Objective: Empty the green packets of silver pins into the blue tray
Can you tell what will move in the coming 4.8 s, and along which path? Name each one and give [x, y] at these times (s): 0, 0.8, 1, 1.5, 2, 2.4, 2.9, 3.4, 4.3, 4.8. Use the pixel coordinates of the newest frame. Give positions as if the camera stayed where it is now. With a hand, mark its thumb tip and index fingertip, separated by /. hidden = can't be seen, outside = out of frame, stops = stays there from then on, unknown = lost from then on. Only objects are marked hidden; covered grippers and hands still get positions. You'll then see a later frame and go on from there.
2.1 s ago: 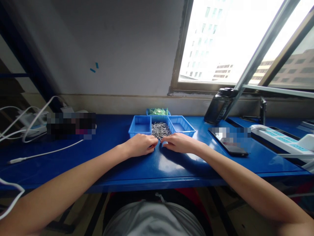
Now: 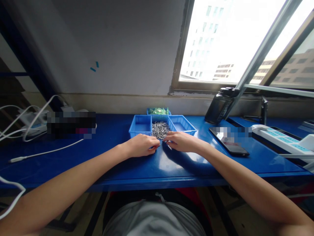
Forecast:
silver pin: [169, 146] [163, 141] [162, 141] [162, 141] [161, 141] [162, 142] [161, 143] stops
left hand: [155, 148]/[155, 149] [157, 146]/[157, 147] [157, 146]/[158, 148] [158, 147]/[159, 147] [157, 148]/[157, 149] [158, 144]/[160, 144] [158, 147]/[159, 146] stops
right hand: [168, 143]/[163, 143] [168, 148]/[165, 149] [166, 149]/[166, 150] [166, 147]/[166, 150] [165, 148]/[168, 152] [164, 148]/[166, 153] [163, 151]/[164, 152] [163, 147]/[165, 151] stops

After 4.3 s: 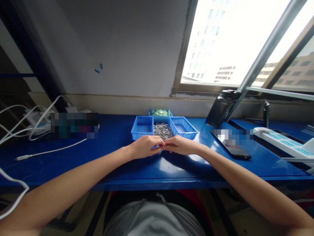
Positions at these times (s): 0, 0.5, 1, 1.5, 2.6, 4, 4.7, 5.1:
left hand: [161, 148]/[164, 148] [161, 149]/[162, 149] [160, 148]/[160, 147] [163, 149]/[166, 148] [161, 148]/[162, 148] [162, 150]/[169, 147] [161, 143]/[163, 140] [161, 149]/[162, 150]
right hand: [164, 149]/[166, 153] [165, 148]/[167, 153] [166, 147]/[167, 152] [165, 150]/[168, 154] [166, 146]/[167, 149] [165, 148]/[167, 151] [166, 143]/[167, 145] [166, 146]/[165, 148]

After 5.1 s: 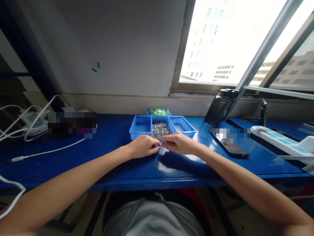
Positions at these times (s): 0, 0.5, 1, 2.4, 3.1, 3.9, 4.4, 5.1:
silver pin: [161, 144] [163, 143] [148, 126] hidden hidden hidden hidden hidden
left hand: [159, 148]/[160, 149] [160, 145]/[162, 144] [147, 127]/[146, 128] [157, 148]/[155, 150] [159, 148]/[157, 147] [158, 143]/[159, 144] [161, 147]/[161, 147] [159, 148]/[159, 148]

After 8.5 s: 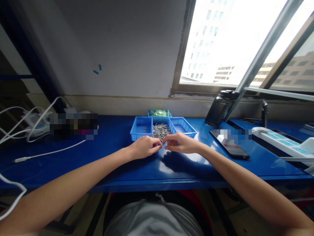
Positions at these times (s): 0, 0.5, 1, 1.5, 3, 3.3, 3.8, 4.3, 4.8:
silver pin: [161, 144] [162, 144] [161, 146] [162, 145] [162, 141] [157, 136] [147, 127] hidden hidden
left hand: [161, 147]/[160, 149] [161, 148]/[160, 149] [160, 148]/[158, 150] [159, 148]/[156, 149] [158, 144]/[158, 145] [155, 139]/[155, 139] [145, 129]/[144, 130] [157, 151]/[158, 151] [157, 150]/[156, 151]
right hand: [167, 149]/[163, 147] [167, 150]/[162, 148] [163, 147]/[164, 149] [165, 147]/[164, 149] [165, 145]/[163, 143] [167, 143]/[165, 142] stops

